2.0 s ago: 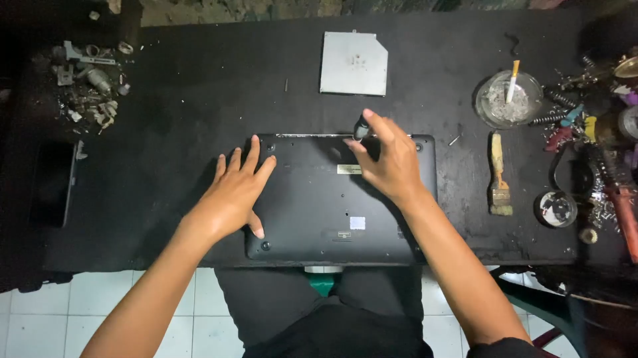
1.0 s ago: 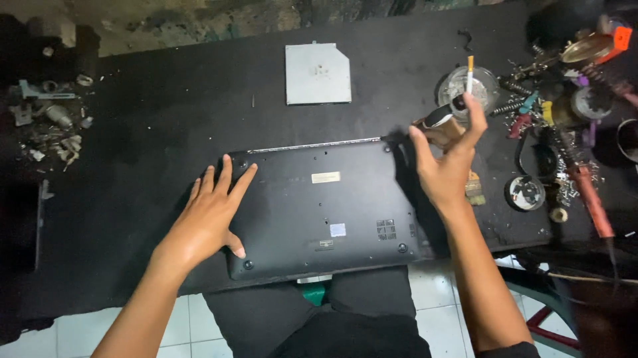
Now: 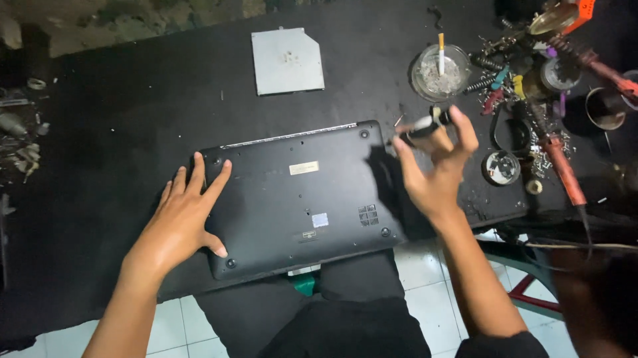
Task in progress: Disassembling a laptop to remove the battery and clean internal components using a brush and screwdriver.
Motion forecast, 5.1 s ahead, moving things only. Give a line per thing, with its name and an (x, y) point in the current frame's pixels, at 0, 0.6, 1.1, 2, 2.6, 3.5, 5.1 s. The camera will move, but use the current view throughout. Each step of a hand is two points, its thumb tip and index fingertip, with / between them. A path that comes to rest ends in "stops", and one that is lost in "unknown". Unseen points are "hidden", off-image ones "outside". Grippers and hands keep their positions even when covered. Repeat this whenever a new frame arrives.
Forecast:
black and white screwdriver: (424, 126) (407, 192) (436, 224) (416, 235) (372, 311) (372, 293) (365, 282)
black laptop bottom cover: (301, 199) (301, 199) (301, 199) (301, 199) (303, 199) (299, 200) outside
left hand: (218, 261)/(227, 164) (220, 261)/(229, 165) (222, 255)/(229, 163) (222, 256)/(228, 164) (224, 209)/(212, 196) (213, 173)/(198, 196) outside
right hand: (398, 140)/(457, 105) (393, 201)/(423, 183) (415, 230)/(464, 222) (403, 245)/(435, 240) (363, 318)/(354, 285) (363, 295)/(359, 267) (359, 291)/(363, 268)

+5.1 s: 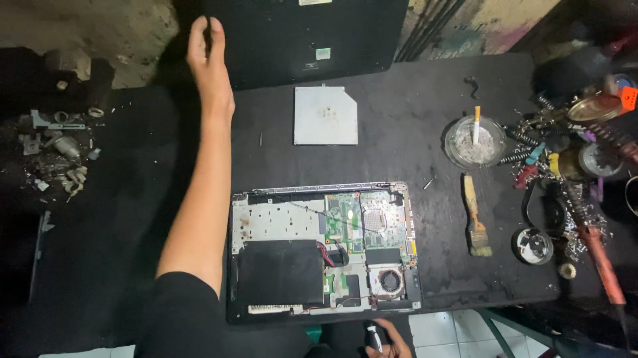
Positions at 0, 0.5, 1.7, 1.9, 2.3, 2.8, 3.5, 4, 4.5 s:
black and white screwdriver: (375, 339) (374, 342) outside outside (492, 310) (403, 282) (348, 257) (333, 275) (377, 272)
black laptop bottom cover: (304, 35) (307, 47) (258, 104) stops
left hand: (214, 30)/(210, 15) (215, 32)/(208, 16) (316, 280)/(315, 237) (316, 281)/(315, 238) (317, 279)/(315, 239) (318, 280)/(313, 240) (315, 280)/(312, 240) (315, 277)/(312, 239) (298, 266)/(301, 240)
right hand: (368, 349)/(374, 323) (368, 346)/(370, 323) outside/(394, 328) outside/(436, 320) (470, 308)/(541, 309) (391, 296)/(398, 274) (339, 264)/(343, 247) (331, 267)/(331, 257) (357, 264)/(372, 254)

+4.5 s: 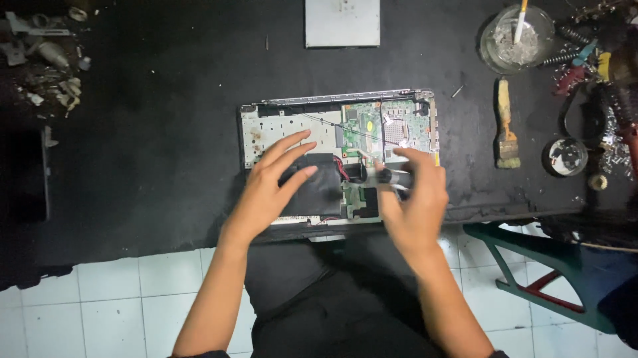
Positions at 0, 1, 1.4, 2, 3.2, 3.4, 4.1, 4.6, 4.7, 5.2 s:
black and white screwdriver: (398, 179) (450, 141) stops
flat black laptop battery: (301, 185) (239, 186) (213, 210) (340, 183) (338, 178) (322, 172) (343, 185) (345, 193) (350, 178) (346, 198)
wooden-handled paintbrush: (506, 124) (506, 124) (508, 110) (396, 223) (372, 233) (370, 238) (420, 179) (420, 162) (385, 191) (492, 197)
left hand: (315, 173)/(318, 145) (203, 166)/(222, 152) (204, 218)/(207, 199) (334, 232)/(320, 190) (314, 210)/(313, 185) (300, 207)/(321, 201) (325, 220)/(348, 210) (339, 221)/(345, 222) (344, 221)/(354, 209) (320, 218)/(331, 205)
right hand: (378, 168)/(395, 156) (450, 147)/(477, 113) (497, 119)/(526, 129) (389, 229)/(392, 215) (363, 213)/(376, 217) (364, 235)/(371, 229) (389, 189)/(393, 187) (391, 172)/(393, 171) (369, 191)/(379, 182) (484, 193)/(470, 195)

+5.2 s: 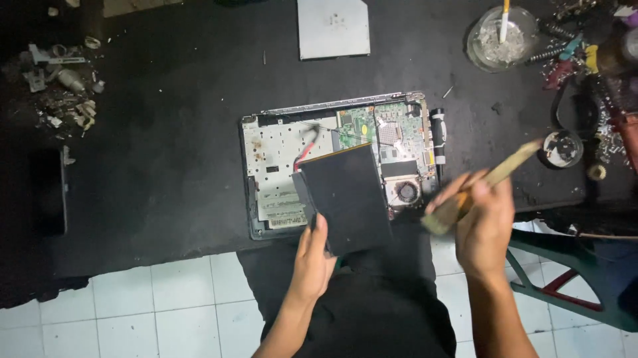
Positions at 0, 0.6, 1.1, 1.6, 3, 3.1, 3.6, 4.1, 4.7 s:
flat black laptop battery: (345, 200) (374, 181) (341, 191) (346, 199) (367, 200) (365, 214) (374, 232) (369, 225) (365, 215)
wooden-handled paintbrush: (481, 188) (418, 241) (439, 250) (430, 252) (377, 239) (414, 214) (391, 187) (406, 209) (418, 247)
left hand: (319, 219)/(331, 207) (345, 205)/(328, 157) (274, 194)/(330, 143) (278, 201)/(335, 154) (315, 192)/(375, 186) (315, 191)/(377, 181) (343, 193)/(377, 190) (343, 195)/(357, 184) (363, 215)/(364, 195)
right hand: (472, 184)/(460, 187) (391, 232)/(398, 221) (416, 256)/(407, 231) (396, 225)/(409, 231) (362, 213)/(370, 218) (373, 194)/(378, 201) (363, 186)/(371, 197) (385, 207)/(394, 223) (402, 256)/(397, 245)

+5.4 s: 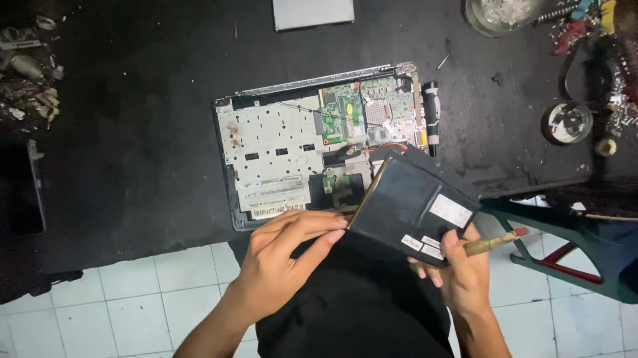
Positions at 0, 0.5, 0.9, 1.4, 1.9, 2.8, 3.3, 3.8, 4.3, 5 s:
flat black laptop battery: (413, 207) (413, 206) (416, 203) (412, 197) (387, 213) (378, 249) (374, 253) (370, 248) (358, 210) (318, 191)
wooden-handled paintbrush: (477, 248) (477, 252) (470, 258) (461, 254) (426, 241) (402, 241) (402, 242) (403, 240) (420, 251) (433, 259)
left hand: (338, 236)/(341, 224) (335, 228)/(334, 220) (333, 212)/(330, 206) (342, 198)/(335, 200) (344, 264)/(346, 226) (374, 296)/(395, 259) (368, 298)/(386, 252) (365, 297)/(384, 254) (347, 232)/(330, 196) (307, 196)/(311, 175)
right hand: (447, 234)/(433, 215) (446, 237)/(434, 212) (442, 235)/(437, 215) (435, 227)/(429, 206) (410, 238)/(398, 231) (390, 247)/(372, 247) (391, 247)/(369, 236) (390, 245)/(369, 234) (391, 241)/(382, 220) (399, 229)/(405, 243)

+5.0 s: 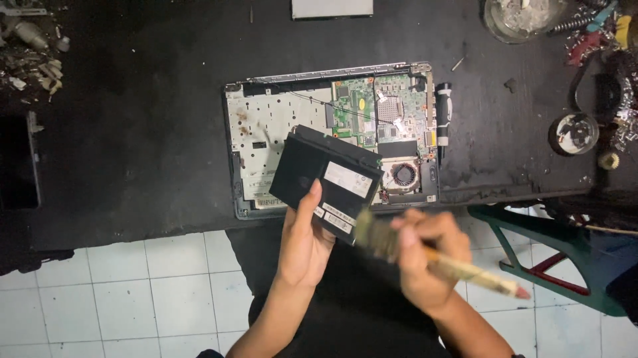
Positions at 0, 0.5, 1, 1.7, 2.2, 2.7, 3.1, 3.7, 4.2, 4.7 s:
flat black laptop battery: (325, 184) (314, 173) (343, 192) (351, 204) (341, 202) (297, 215) (303, 221) (317, 225) (309, 211) (314, 225)
wooden-handled paintbrush: (439, 259) (419, 259) (401, 246) (396, 199) (510, 183) (365, 290) (381, 241) (365, 217) (344, 280) (354, 298)
left hand: (314, 188)/(318, 168) (272, 194)/(316, 169) (281, 204)/(346, 176) (372, 247)/(358, 220) (325, 208)/(316, 169) (257, 158)/(299, 185) (272, 163)/(324, 152) (300, 168)/(360, 138) (304, 163)/(352, 164) (303, 167)/(369, 164)
right hand: (407, 227)/(411, 241) (369, 242)/(378, 239) (351, 222)/(371, 230) (343, 176)/(359, 184) (486, 167)/(486, 172) (336, 256)/(350, 262) (348, 219)/(364, 229) (303, 196)/(330, 157) (308, 295)/(309, 262) (320, 304)/(322, 274)

